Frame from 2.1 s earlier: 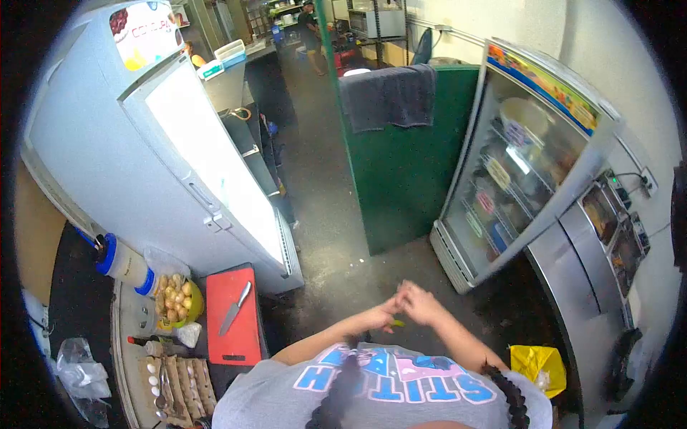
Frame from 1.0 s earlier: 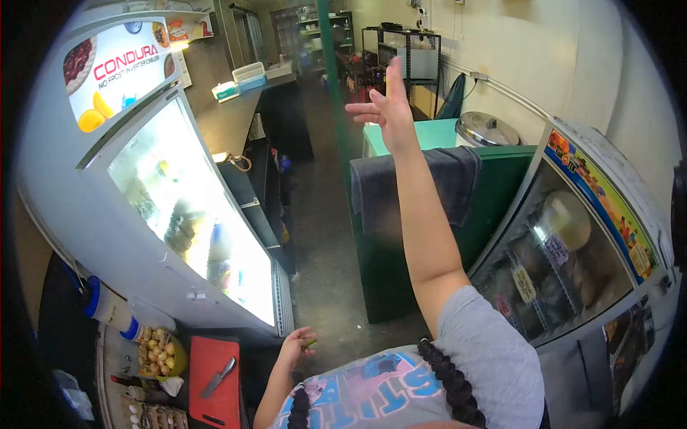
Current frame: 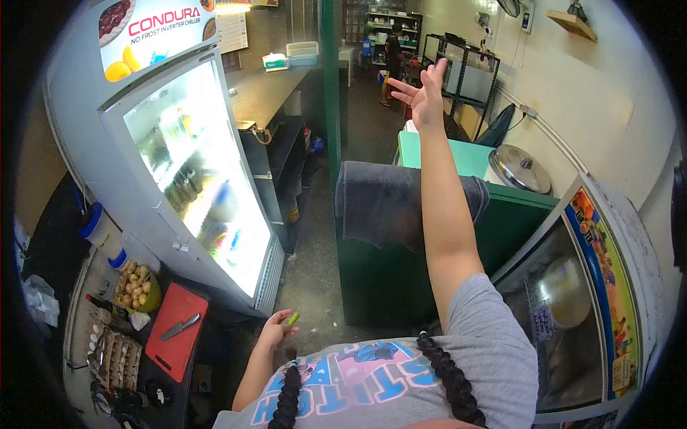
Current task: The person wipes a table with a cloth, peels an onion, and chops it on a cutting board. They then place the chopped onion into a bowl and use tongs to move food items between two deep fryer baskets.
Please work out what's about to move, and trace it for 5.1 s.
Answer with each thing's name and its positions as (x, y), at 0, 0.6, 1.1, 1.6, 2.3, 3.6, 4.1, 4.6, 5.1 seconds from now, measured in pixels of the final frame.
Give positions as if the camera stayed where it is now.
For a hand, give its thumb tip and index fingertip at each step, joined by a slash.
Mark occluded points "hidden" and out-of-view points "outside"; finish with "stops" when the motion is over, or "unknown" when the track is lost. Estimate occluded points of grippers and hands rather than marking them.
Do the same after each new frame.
small green chili pepper: (293, 319) (352, 206) (374, 123) (385, 111) (381, 112) hidden hidden hidden (474, 123)
wire fryer basket with black handle: (581, 407) (581, 407) (581, 407) (581, 407) (581, 407) (603, 410) (610, 402) (604, 401) (605, 413)
left hand: (289, 323)/(290, 309) (351, 221)/(359, 204) (375, 134)/(374, 127) (395, 123)/(389, 114) (394, 119)/(396, 120) (437, 109)/(425, 116) (423, 108)/(417, 116) (419, 112)/(414, 113) (496, 130)/(473, 129)
right hand: (425, 66)/(436, 59) (416, 77)/(436, 66) (408, 142)/(420, 120) (426, 170)/(435, 159) (411, 188)/(431, 165) (582, 428)/(584, 425) (598, 418)/(598, 414) (596, 416)/(595, 413) unknown

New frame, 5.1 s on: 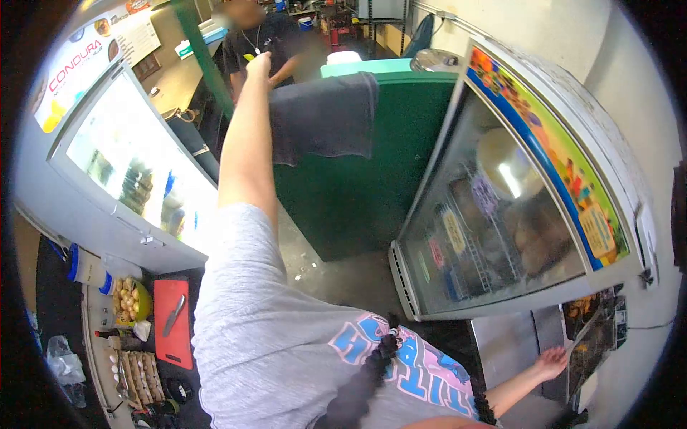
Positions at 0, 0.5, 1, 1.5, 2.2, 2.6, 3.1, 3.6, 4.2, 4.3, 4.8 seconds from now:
small green chili pepper: (250, 57) (248, 189) (229, 236) (241, 269) (232, 307) (309, 288) (291, 303) (291, 303) (291, 303) hidden hidden
red-handled scissors: hidden hidden hidden (247, 256) (282, 323) (269, 300) (287, 294) (287, 294) (287, 294) hidden hidden
metal tongs: (124, 375) (124, 375) (124, 375) (124, 375) (124, 375) (124, 375) (124, 375) (169, 390) (350, 300) (461, 247) (508, 120)
left hand: (278, 48)/(267, 57) (252, 175)/(251, 170) (226, 234)/(216, 218) (234, 266)/(232, 261) (238, 307)/(240, 302) (297, 288)/(298, 287) (270, 304)/(267, 292) (173, 360)/(161, 356) (327, 307)/(328, 289) (411, 278)/(420, 261) (480, 197)/(497, 189)
right hand: (567, 358)/(567, 349) (604, 322)/(614, 327) (586, 290)/(596, 292) (458, 218)/(454, 209) (369, 278)/(358, 269) (395, 296)/(385, 290) (449, 283)/(443, 276) (380, 314)/(376, 309) (357, 287)/(350, 300) (409, 252)/(394, 269) (514, 153)/(514, 138)

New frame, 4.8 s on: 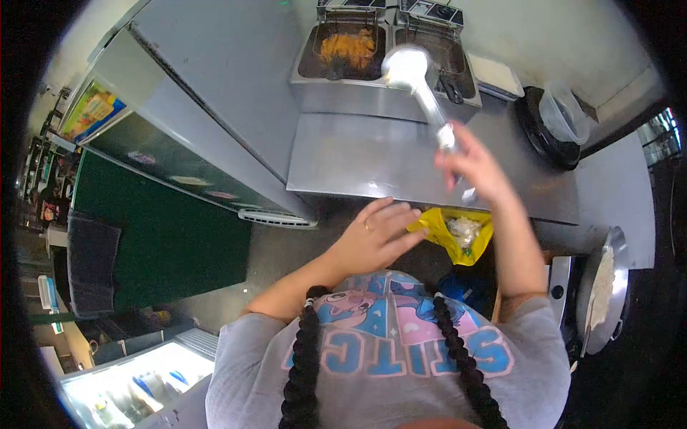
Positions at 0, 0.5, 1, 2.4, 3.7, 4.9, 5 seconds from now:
metal tongs: (427, 105) (362, 24) (356, 38) hidden (346, 36) (348, 31) (351, 33)
left hand: (401, 239)/(423, 231) (304, 184)/(311, 171) (320, 183)/(324, 172) unknown
right hand: (444, 156)/(441, 122) (391, 13)/(376, 9) (360, 24)/(360, 23) unknown

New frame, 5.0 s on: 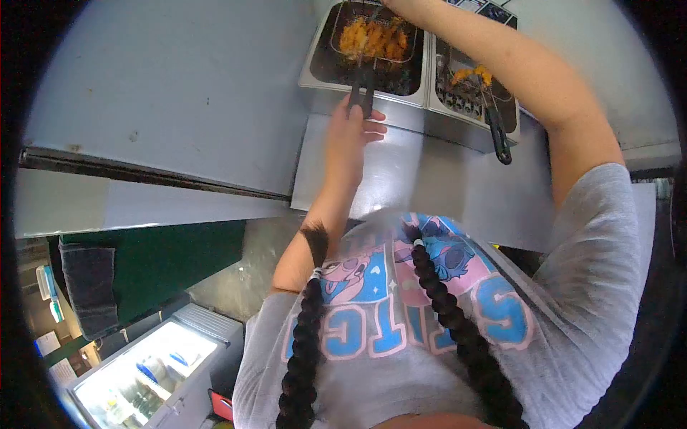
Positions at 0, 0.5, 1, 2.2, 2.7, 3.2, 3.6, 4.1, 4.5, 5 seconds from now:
metal tongs: (381, 21) (389, 29) (448, 12) (364, 23) (382, 16) outside (540, 47) (410, 16) (373, 19) (383, 10)
golden fried food piece: hidden hidden (408, 16) (482, 73) (482, 73) (482, 73) (482, 73) hidden hidden hidden
golden fried food piece: hidden hidden hidden hidden hidden outside (502, 43) (469, 60) hidden hidden
golden fried food piece: hidden hidden hidden hidden hidden hidden hidden hidden (356, 27) (348, 7)
right hand: (405, 7)/(408, 4) (406, 15)/(405, 15) outside (362, 1)/outside outside outside (564, 53)/(544, 31) (437, 7)/(423, 0) (384, 14)/(385, 13) (420, 14)/(404, 2)

